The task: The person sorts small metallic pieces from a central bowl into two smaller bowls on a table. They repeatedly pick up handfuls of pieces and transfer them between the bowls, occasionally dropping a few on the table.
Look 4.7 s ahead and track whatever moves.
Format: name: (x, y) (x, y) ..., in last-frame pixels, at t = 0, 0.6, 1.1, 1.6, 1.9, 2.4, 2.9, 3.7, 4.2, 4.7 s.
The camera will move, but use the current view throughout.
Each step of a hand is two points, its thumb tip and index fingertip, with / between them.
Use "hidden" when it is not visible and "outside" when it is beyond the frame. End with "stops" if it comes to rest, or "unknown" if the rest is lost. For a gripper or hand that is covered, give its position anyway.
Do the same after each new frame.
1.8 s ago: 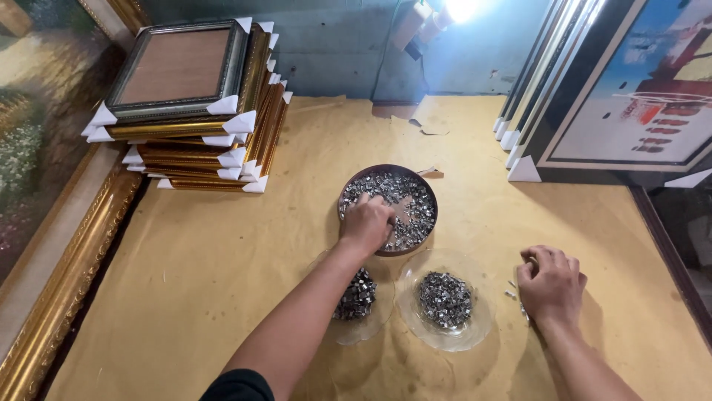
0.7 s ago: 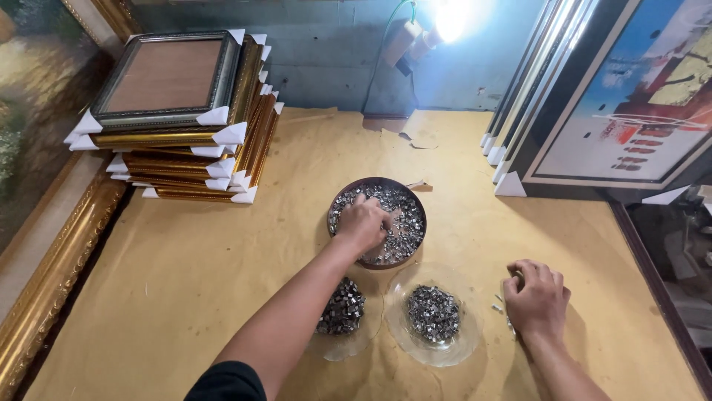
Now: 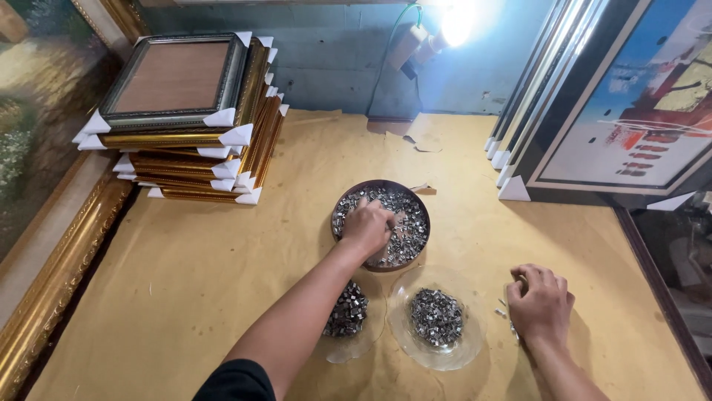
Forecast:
small metal pieces: hidden hidden hidden hidden hidden (396, 227) (382, 228) (335, 281) hidden hidden
left hand: (393, 233)/(394, 228) (391, 226)/(399, 217) (392, 224)/(388, 227) (392, 237)/(398, 238) (391, 237)/(393, 234) (395, 235)/(393, 234) (385, 233)/(386, 226) (327, 287)/(339, 270) (374, 247)/(382, 243) (374, 228)/(375, 233)

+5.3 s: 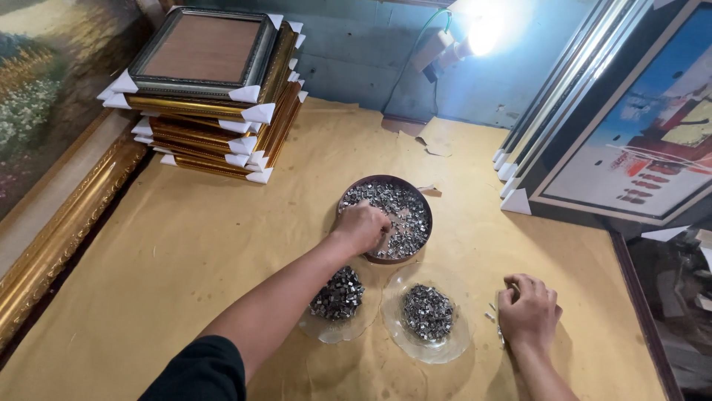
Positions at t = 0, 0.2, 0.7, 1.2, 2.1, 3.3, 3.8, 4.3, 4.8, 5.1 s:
small metal pieces: hidden hidden hidden hidden (398, 215) (378, 218) hidden hidden hidden hidden
left hand: (377, 236)/(381, 234) (390, 244)/(381, 240) (395, 218)/(389, 219) (395, 215)/(402, 212) (397, 218)/(394, 223) (379, 219)/(372, 220) (417, 285)/(430, 272) (394, 227)/(397, 223) (404, 221)/(400, 226) (408, 222)/(408, 225)

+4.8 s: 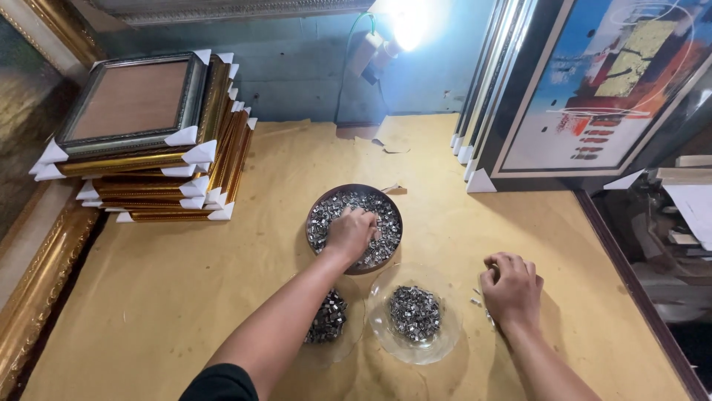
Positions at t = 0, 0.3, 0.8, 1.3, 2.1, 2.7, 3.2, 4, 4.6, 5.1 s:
small metal pieces: hidden hidden hidden hidden (381, 229) (422, 275) hidden hidden hidden hidden
small metal pieces: hidden hidden hidden hidden hidden hidden hidden (373, 229) (378, 233) (412, 243)
left hand: (375, 226)/(373, 232) (379, 227)/(381, 230) (379, 224)/(380, 225) (383, 232)/(388, 230) (383, 233)/(380, 230) (417, 275)/(433, 279) (371, 230)/(379, 227) (373, 231)/(373, 232) (381, 235)/(383, 231) (415, 254)/(416, 242)

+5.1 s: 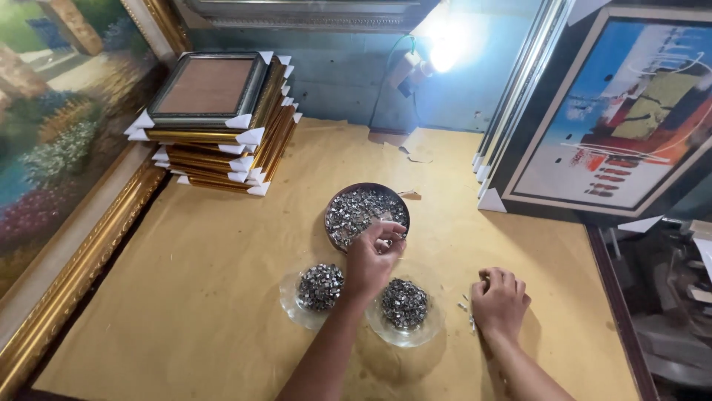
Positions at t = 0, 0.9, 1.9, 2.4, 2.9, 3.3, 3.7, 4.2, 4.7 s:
small metal pieces: (402, 236) (394, 261) hidden hidden hidden hidden hidden hidden hidden
left hand: (403, 246)/(405, 235) (394, 265)/(398, 258) (276, 249)/(283, 242) (294, 263)/(286, 250) stops
right hand: (483, 286)/(479, 277) (479, 282)/(479, 275) (477, 285)/(478, 279) (386, 240)/(387, 235) (388, 222)/(393, 222) (373, 238)/(375, 236) (376, 227)/(380, 226) (371, 235)/(377, 236) (370, 228)/(379, 227)

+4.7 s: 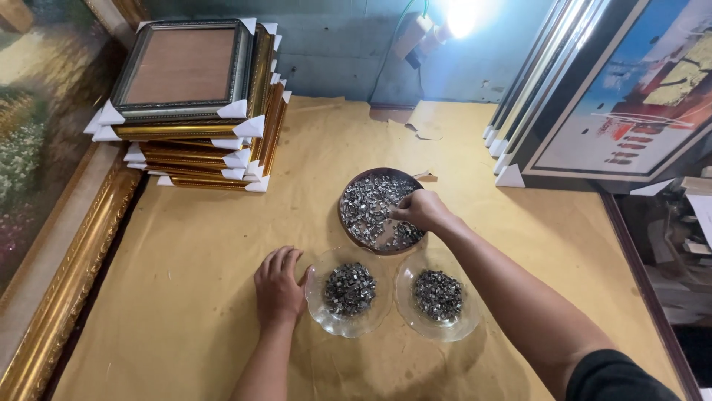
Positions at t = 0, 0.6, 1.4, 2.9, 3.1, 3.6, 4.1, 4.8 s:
right hand: (388, 220)/(395, 217) (389, 218)/(395, 217) (389, 219)/(390, 223) (424, 239)/(415, 232) (401, 230)/(396, 225) (383, 225)/(388, 227) (390, 211)/(387, 218) (383, 214)/(377, 215)

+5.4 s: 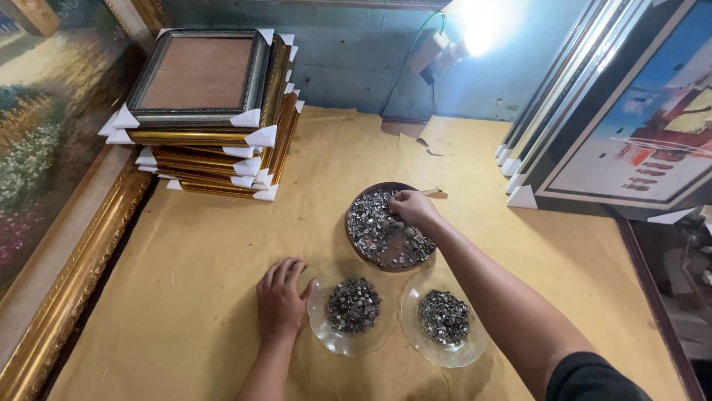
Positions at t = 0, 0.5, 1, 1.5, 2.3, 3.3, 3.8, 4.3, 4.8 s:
right hand: (389, 203)/(389, 208) (395, 215)/(385, 217) (385, 214)/(382, 212) (389, 215)/(386, 217) (395, 216)/(388, 220) (388, 217)/(389, 217) (386, 214)/(380, 218) (374, 215)/(382, 218) (375, 214)/(371, 216)

